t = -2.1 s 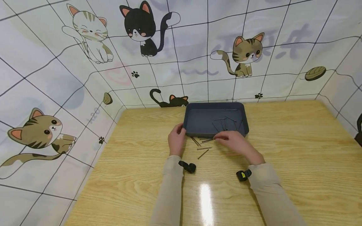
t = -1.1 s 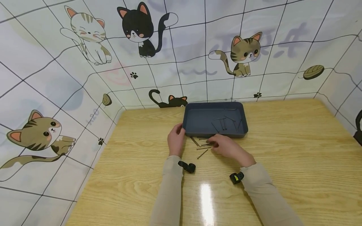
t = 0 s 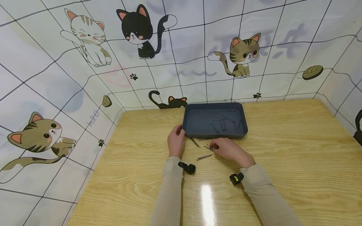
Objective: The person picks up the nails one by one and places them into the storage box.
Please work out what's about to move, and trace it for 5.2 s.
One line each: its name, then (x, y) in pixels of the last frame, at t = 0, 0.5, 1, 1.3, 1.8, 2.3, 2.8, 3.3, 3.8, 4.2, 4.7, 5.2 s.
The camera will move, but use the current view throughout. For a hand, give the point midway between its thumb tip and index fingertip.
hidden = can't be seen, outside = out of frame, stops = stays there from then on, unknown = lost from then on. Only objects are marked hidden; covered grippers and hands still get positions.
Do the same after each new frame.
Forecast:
thin metal nail: (209, 148) (215, 146) (217, 144) (216, 138) (215, 134) (217, 128) (218, 118) (221, 113) (226, 114) (225, 115) (225, 116) hidden
right hand: (215, 149) (218, 146) (218, 142) (217, 138) (216, 133) (218, 125) (220, 116) (223, 110) (229, 112) (228, 114) stops

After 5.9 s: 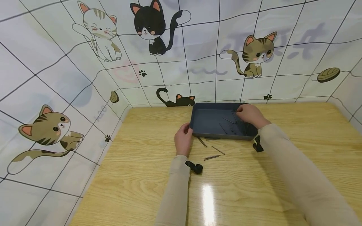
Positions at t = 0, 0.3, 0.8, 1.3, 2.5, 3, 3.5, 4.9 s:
right hand: (239, 113) (238, 112) (233, 119) (229, 128) (217, 145) (212, 153) (215, 157) (223, 154)

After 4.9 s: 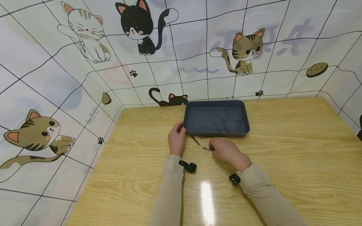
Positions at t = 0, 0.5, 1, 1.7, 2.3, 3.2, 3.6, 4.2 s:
thin metal nail: (210, 148) (210, 147) (212, 146) (222, 129) (222, 111) (221, 114) stops
right hand: (215, 152) (213, 150) (213, 147) (222, 125) (224, 107) (223, 110) stops

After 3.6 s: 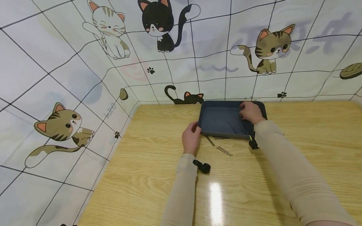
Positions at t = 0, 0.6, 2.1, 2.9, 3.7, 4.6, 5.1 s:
right hand: (243, 110) (242, 113) (239, 113) (237, 124) (228, 140) (224, 147) (226, 150)

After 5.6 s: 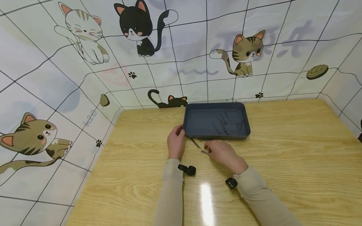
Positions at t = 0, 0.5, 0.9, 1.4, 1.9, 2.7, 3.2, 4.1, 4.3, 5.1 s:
thin metal nail: (207, 151) (207, 151) (208, 150) (212, 149) (213, 144) (214, 124) (216, 116) (219, 115) stops
right hand: (209, 151) (209, 153) (209, 150) (212, 147) (214, 141) (214, 120) (216, 112) (220, 113) stops

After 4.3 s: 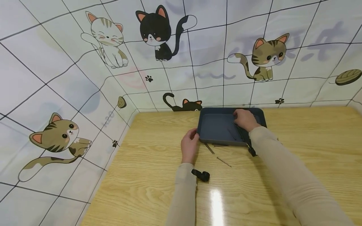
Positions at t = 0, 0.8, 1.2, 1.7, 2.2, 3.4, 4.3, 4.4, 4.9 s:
right hand: (237, 118) (237, 120) (237, 121) (236, 121) (238, 124) (230, 140) (223, 155) (222, 156) (222, 158)

